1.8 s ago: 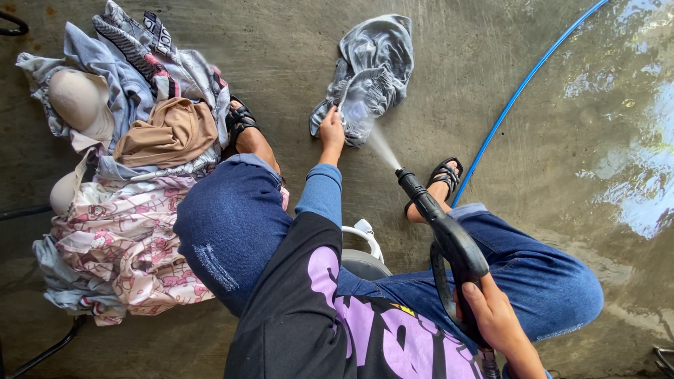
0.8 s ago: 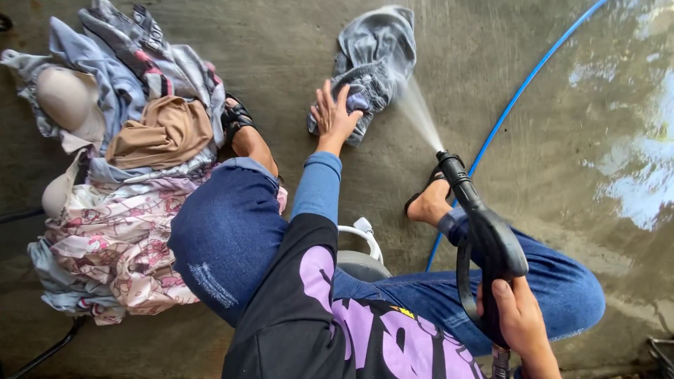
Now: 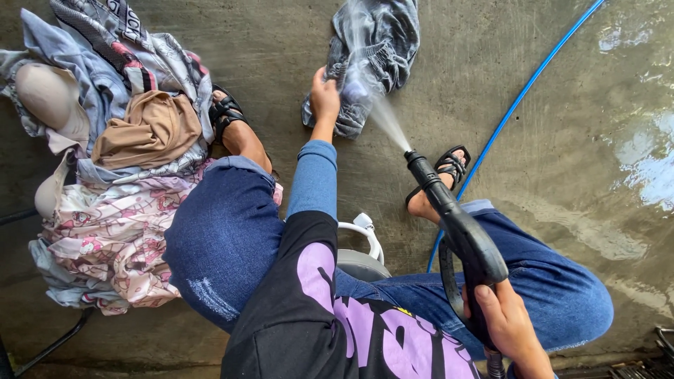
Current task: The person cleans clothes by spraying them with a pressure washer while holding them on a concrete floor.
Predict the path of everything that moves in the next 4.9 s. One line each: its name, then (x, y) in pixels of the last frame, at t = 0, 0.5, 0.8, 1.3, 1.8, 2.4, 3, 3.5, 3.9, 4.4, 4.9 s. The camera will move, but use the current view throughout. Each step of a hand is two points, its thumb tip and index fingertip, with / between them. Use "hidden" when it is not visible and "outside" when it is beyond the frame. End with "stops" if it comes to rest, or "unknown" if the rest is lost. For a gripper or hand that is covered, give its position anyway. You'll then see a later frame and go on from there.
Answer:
grey shorts: (369, 58) (370, 58) (369, 60) (370, 52) (370, 53) (379, 47) outside (301, 40) (301, 44) (300, 44) (325, 92)
black pressure washer gun: (470, 244) (445, 252) (447, 252) (472, 242) (472, 240) (473, 235) (492, 242) (465, 254) (447, 241) (466, 235) (472, 232)
left hand: (331, 81)/(324, 68) (306, 91)/(310, 83) (307, 90)/(312, 84) (371, 94)/(366, 80) (344, 93)/(349, 84) (366, 79)/(359, 80) (326, 64)/(321, 64) (343, 131)/(333, 110) (327, 122)/(322, 112) (334, 103)/(323, 113) (377, 148)/(378, 153)
right hand: (480, 286)/(470, 292) (458, 293)/(454, 301) (459, 292)/(454, 300) (476, 281)/(469, 287) (479, 277)/(471, 268) (476, 268)/(468, 262) (494, 279)/(480, 276) (474, 293)/(464, 300) (456, 277)/(448, 284) (473, 276)/(459, 268) (479, 265)/(466, 269)

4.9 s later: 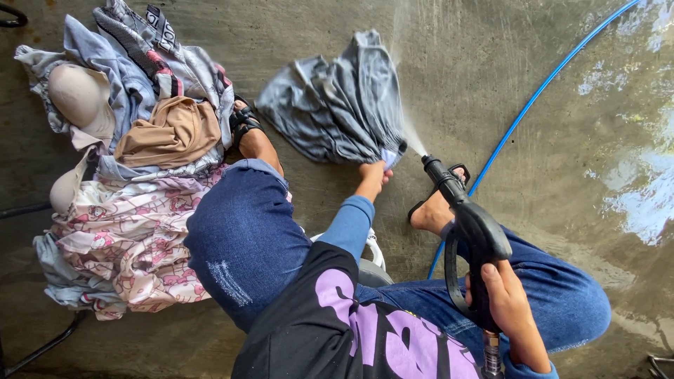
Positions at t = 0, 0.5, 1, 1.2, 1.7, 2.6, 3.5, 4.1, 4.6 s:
grey shorts: (339, 105) (341, 114) (335, 118) (333, 117) (332, 116) (329, 119) (340, 127) stops
black pressure washer gun: (478, 234) (461, 246) (432, 237) (446, 245) (421, 238) (417, 247) (396, 255) (428, 243) (450, 234)
left hand: (383, 162)/(383, 167) (380, 189)/(382, 161) (381, 193)/(376, 167) (379, 190)/(379, 163) (379, 192)/(378, 167) (379, 182)/(378, 163) (366, 264)/(367, 258) (386, 283)/(385, 271) (387, 284)/(388, 274)
right hand: (486, 264)/(473, 269) (470, 278)/(464, 282) (443, 271)/(439, 278) (460, 286)/(455, 293) (433, 271)/(429, 276) (430, 280)/(429, 286) (409, 278)/(406, 270) (440, 264)/(439, 268) (463, 257)/(461, 261)

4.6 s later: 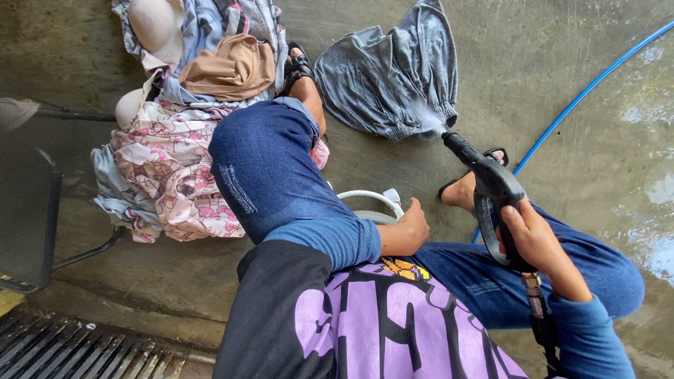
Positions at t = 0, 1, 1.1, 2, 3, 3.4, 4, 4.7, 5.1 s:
grey shorts: (394, 80) (394, 80) (394, 80) (394, 80) (409, 64) (404, 63) (403, 64) (400, 71) (398, 71)
black pressure washer gun: (496, 187) (537, 171) (537, 178) (559, 164) (534, 204) (490, 207) (499, 216) (524, 204) (494, 204)
left hand: (417, 241)/(418, 234) (413, 239)/(412, 233) (414, 239)/(412, 234) (414, 238)/(410, 233) (396, 117)/(393, 115) (382, 105)/(386, 99) (392, 109)/(400, 102) (412, 143)/(401, 146) (409, 146)/(400, 151)
right hand: (507, 210)/(502, 216) (542, 200)/(533, 209) (543, 203)/(535, 211) (566, 190)/(555, 197) (541, 233)/(533, 237) (499, 235)/(498, 217) (506, 242)/(501, 239) (527, 232)/(519, 237) (501, 232)/(497, 229)

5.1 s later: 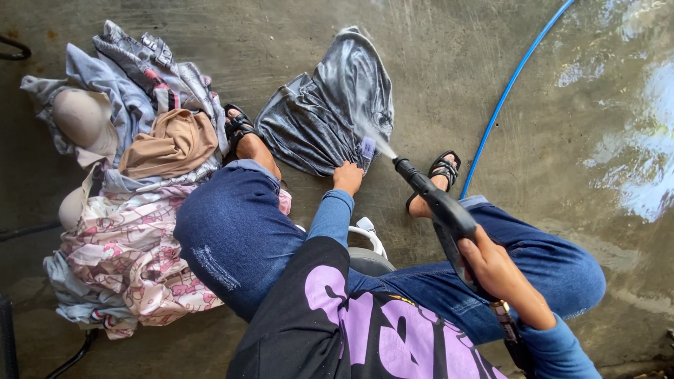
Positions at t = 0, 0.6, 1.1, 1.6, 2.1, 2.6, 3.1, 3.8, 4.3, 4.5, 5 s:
grey shorts: (331, 109) (328, 105) (329, 104) (328, 104) (329, 104) (331, 107) (329, 102) (344, 91) (413, 54) (368, 55) (341, 92)
black pressure washer gun: (449, 216) (432, 212) (446, 212) (424, 212) (419, 214) (414, 212) (455, 199) (470, 192) (516, 206) (506, 220) (437, 225)
left hand: (365, 170)/(359, 175) (364, 166)/(363, 167) (363, 164)/(362, 165) (353, 166)/(359, 160) (348, 171)/(354, 162) (339, 167)/(314, 153) (362, 161)/(368, 147) (349, 148)/(355, 125) (353, 66)/(344, 42) (354, 117)/(344, 105) (334, 164)/(327, 160)
right hand: (461, 242)/(458, 239) (443, 233)/(440, 231) (458, 238)/(454, 236) (441, 237)/(435, 228) (437, 240)/(429, 229) (431, 235)/(424, 226) (464, 221)/(461, 224) (482, 215)/(474, 226) (523, 232)/(507, 240) (512, 250)/(499, 252) (448, 251)/(445, 262)

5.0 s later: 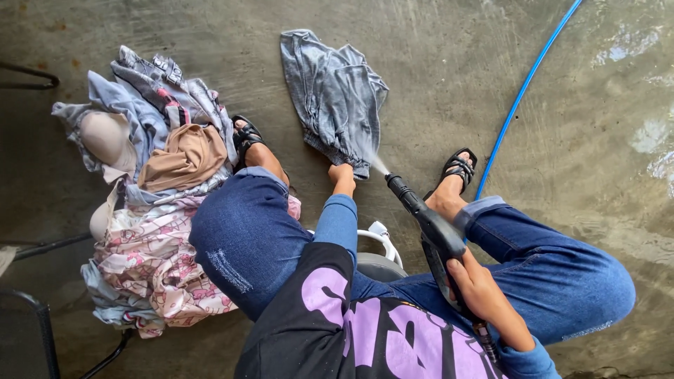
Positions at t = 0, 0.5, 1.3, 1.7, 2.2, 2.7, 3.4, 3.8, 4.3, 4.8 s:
black pressure washer gun: (439, 234) (443, 217) (449, 215) (440, 219) (477, 190) (455, 194) (464, 190) (439, 204) (422, 216) (430, 229)
left hand: (341, 170)/(335, 166) (339, 172)/(335, 166) (340, 154)/(329, 154) (328, 149)/(312, 145) (352, 97)/(345, 65) (357, 159)/(362, 144) (333, 100)/(335, 100) (321, 164)/(310, 140) (321, 162)/(321, 159) (326, 160)/(327, 157)
right hand: (451, 262)/(448, 273) (455, 247)/(449, 252) (461, 239)/(458, 237) (454, 246)/(449, 253) (488, 217)/(475, 232) (469, 223)/(461, 217) (474, 217)/(469, 221) (454, 230)/(446, 216) (438, 239)/(429, 224) (444, 254)/(438, 256)

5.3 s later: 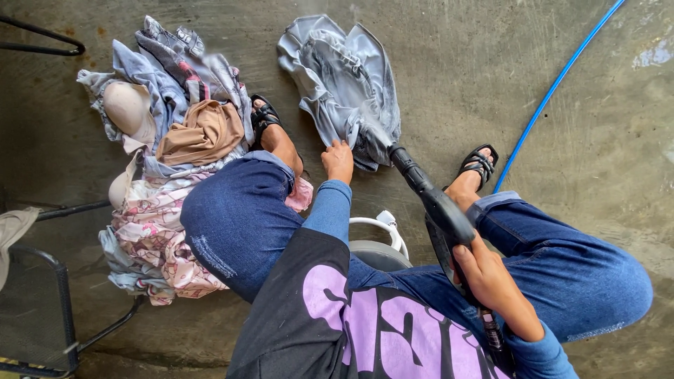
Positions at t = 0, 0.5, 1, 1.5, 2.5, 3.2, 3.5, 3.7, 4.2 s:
grey shorts: (341, 86) (339, 85) (337, 87) (343, 81) (308, 40) (356, 89) (365, 86) (329, 72) outside
black pressure washer gun: (445, 218) (449, 215) (459, 204) (450, 202) (453, 201) (466, 193) (465, 197) (468, 197) (457, 186)
left hand: (343, 149)/(344, 148) (340, 149)/(345, 148) (344, 147)/(322, 149) (355, 119)/(356, 122) (264, 23)/outside (313, 20)/(347, 13) (316, 33)/(349, 11) (269, 26)/(290, 3) outside
right hand: (457, 247)/(454, 256) (460, 244)/(456, 251) (467, 231)/(460, 233) (462, 228)/(454, 226) (444, 235)/(456, 198) (453, 223)/(466, 194) (455, 225)/(458, 205) (461, 214)/(467, 206) (456, 205)/(460, 200)

